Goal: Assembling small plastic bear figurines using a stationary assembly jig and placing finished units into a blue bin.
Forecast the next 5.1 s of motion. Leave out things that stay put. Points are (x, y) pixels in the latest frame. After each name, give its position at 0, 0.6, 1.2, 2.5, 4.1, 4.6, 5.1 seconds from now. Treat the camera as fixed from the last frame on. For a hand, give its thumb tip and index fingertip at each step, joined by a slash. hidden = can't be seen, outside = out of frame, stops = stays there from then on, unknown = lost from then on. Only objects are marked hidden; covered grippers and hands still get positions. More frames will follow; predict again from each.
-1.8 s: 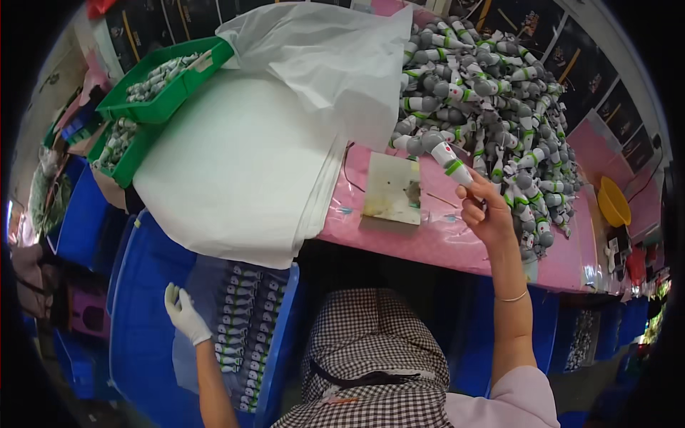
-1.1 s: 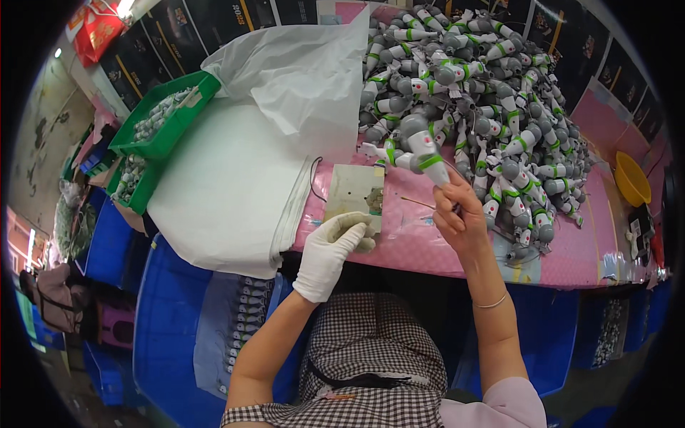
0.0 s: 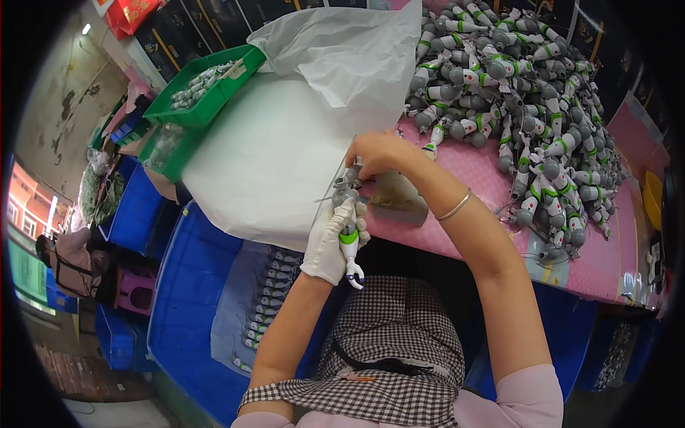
white and green toy arm: (348, 233) (333, 229) (322, 219) (320, 209) (364, 226) (397, 267) (394, 232)
white and green toy arm: (358, 171) (362, 167) (381, 168) (394, 170) (448, 145) stops
left hand: (346, 202)/(355, 195) (327, 199)/(332, 195) (319, 187)/(321, 188) (335, 185)/(317, 177) (326, 191)/(372, 185) (378, 232)/(415, 240) (412, 224)/(407, 220)
right hand: (366, 173)/(349, 163) (368, 172)/(356, 156) (388, 170)/(379, 148) (398, 192)/(392, 155) (422, 207)/(411, 188) (448, 198)/(438, 192) (440, 185)/(436, 185)

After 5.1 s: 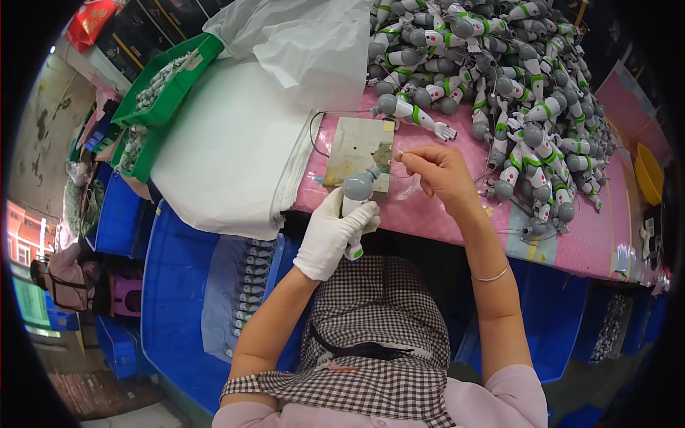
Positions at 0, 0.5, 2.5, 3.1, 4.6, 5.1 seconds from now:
white and green toy arm: (354, 214) (355, 206) (232, 334) hidden hidden hidden
white and green toy arm: (412, 113) (412, 113) hidden (290, 197) (347, 198) (346, 200)
thin wooden stick: (427, 161) (427, 161) (427, 161) (427, 161) (348, 188) (343, 195)
left hand: (373, 205)/(369, 200) (366, 193)/(368, 188) (224, 327)/(218, 331) (251, 182)/(274, 155) (328, 185)/(351, 183) (326, 186)/(350, 182)
right hand: (405, 158)/(401, 158) (406, 163)/(408, 161) (512, 128)/(510, 114) (340, 229)/(320, 207) (366, 189)/(364, 184) (367, 190)/(362, 185)

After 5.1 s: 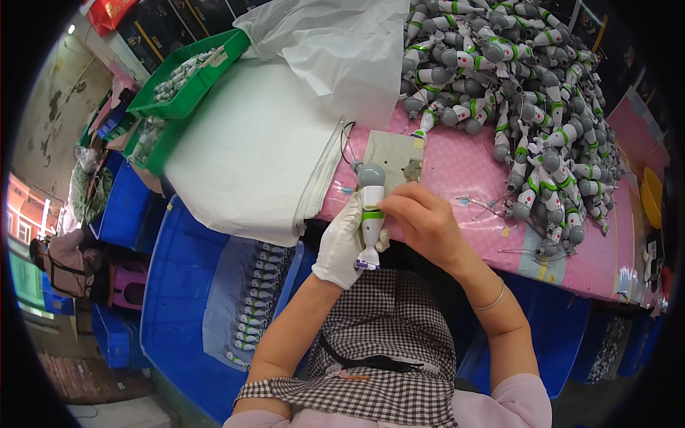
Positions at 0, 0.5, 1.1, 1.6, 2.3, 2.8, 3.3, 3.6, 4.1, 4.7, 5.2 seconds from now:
white and green toy arm: (371, 212) (365, 216) (367, 216) (369, 212) (373, 203) (379, 205) (376, 202) (376, 203) (370, 204) (364, 239) (393, 270)
thin wooden stick: (375, 208) (374, 200) (374, 195) (377, 196) (397, 215) (385, 233) (382, 232) (379, 237) (391, 214) (438, 175) hidden
left hand: (354, 197)/(376, 194) (345, 201)/(375, 201) (345, 200)/(375, 202) (349, 197)/(376, 200) (356, 187)/(378, 190) (361, 189)/(380, 188) (353, 191)/(376, 190) (354, 191)/(377, 192) (350, 192)/(370, 185) (345, 181)/(413, 179) (377, 220)/(425, 246)
right hand: (395, 204)/(392, 198) (390, 201)/(390, 195) (391, 198)/(389, 192) (395, 201)/(392, 196) (411, 221)/(410, 214) (401, 232)/(396, 229) (395, 233)/(393, 228) (393, 236)/(390, 233) (408, 216)/(406, 213) (441, 179)/(439, 173) (451, 176)/(437, 171)

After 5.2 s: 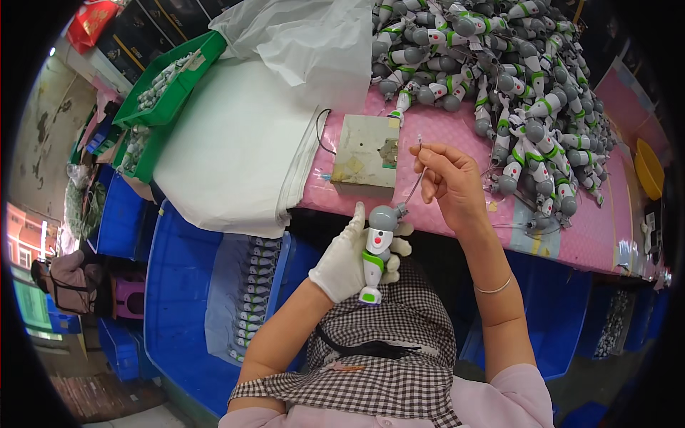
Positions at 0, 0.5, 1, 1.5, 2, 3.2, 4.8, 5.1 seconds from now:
white and green toy arm: (377, 251) (360, 204) (367, 197) (371, 198) (221, 274) (240, 355) hidden hidden
white and green toy arm: (404, 101) (404, 101) (404, 101) (404, 101) hidden hidden (360, 148) (362, 149)
thin wooden stick: hidden hidden hidden hidden hidden hidden (394, 145) (372, 147)
left hand: (355, 202)/(408, 225) (370, 185)/(375, 190) (373, 176)/(386, 181) (378, 179)/(386, 183) (223, 262)/(221, 263) (245, 344)/(240, 349) (353, 115)/(357, 121) (355, 114)/(360, 123)
right hand: (427, 151)/(413, 148) (402, 156)/(400, 168) (402, 152)/(405, 171) (408, 150)/(409, 167) (406, 103)/(408, 101) (534, 82)/(517, 72) (401, 151)/(402, 143) (390, 153)/(384, 146)

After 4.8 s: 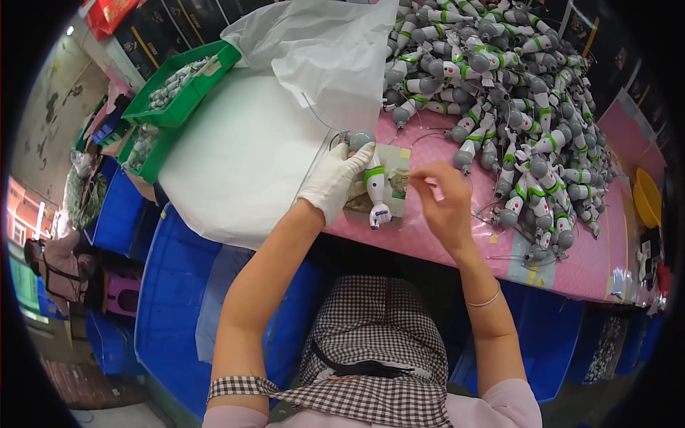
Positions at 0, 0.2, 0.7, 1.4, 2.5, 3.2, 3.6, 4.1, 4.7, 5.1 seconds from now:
white and green toy arm: (372, 174) (374, 175) (375, 174) (377, 177) (375, 177) (375, 189) (362, 218) (355, 246) (369, 259) (371, 229)
thin wooden stick: (407, 175) (386, 175) (382, 173) (385, 183) (381, 177) (422, 160) (424, 167) hidden hidden hidden
left hand: (370, 142)/(372, 148) (372, 142)/(375, 150) (373, 141)/(374, 152) (377, 144)/(374, 154) (378, 146)/(374, 155) (375, 156)/(378, 156) (344, 161)/(383, 178) (344, 184)/(411, 193) (385, 249)/(386, 248) (378, 209)/(387, 213)
right hand: (413, 182)/(415, 175) (402, 183)/(397, 176) (396, 186)/(392, 178) (396, 191)/(391, 182) (389, 186)/(389, 182) (426, 172)/(425, 165) (430, 179)/(430, 171) (431, 177)/(430, 174) (422, 186)/(417, 186) (412, 184)/(416, 194)

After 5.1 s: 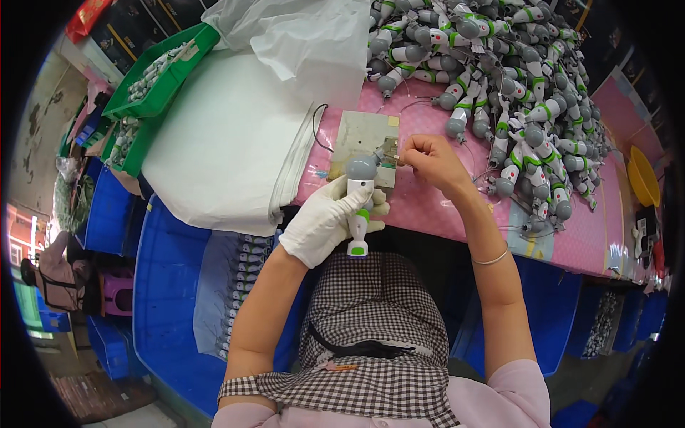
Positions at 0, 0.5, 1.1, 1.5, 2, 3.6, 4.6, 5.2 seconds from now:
white and green toy arm: (481, 28) (481, 28) (481, 28) (481, 28) hidden (504, 31) (365, 140) (364, 188)
left hand: (366, 181)/(376, 185) (373, 176)/(384, 184) (378, 178)/(389, 181) (372, 174)/(385, 179) (381, 206)/(385, 204) (193, 199)/(192, 197) (339, 107)/(350, 103) (340, 139)/(389, 148)
right hand: (401, 154)/(405, 165) (403, 150)/(409, 162) (407, 151)/(411, 162) (400, 146)/(402, 160) (429, 143)/(430, 152) (514, 47)/(513, 38) (429, 171)/(399, 157) (422, 165)/(411, 162)

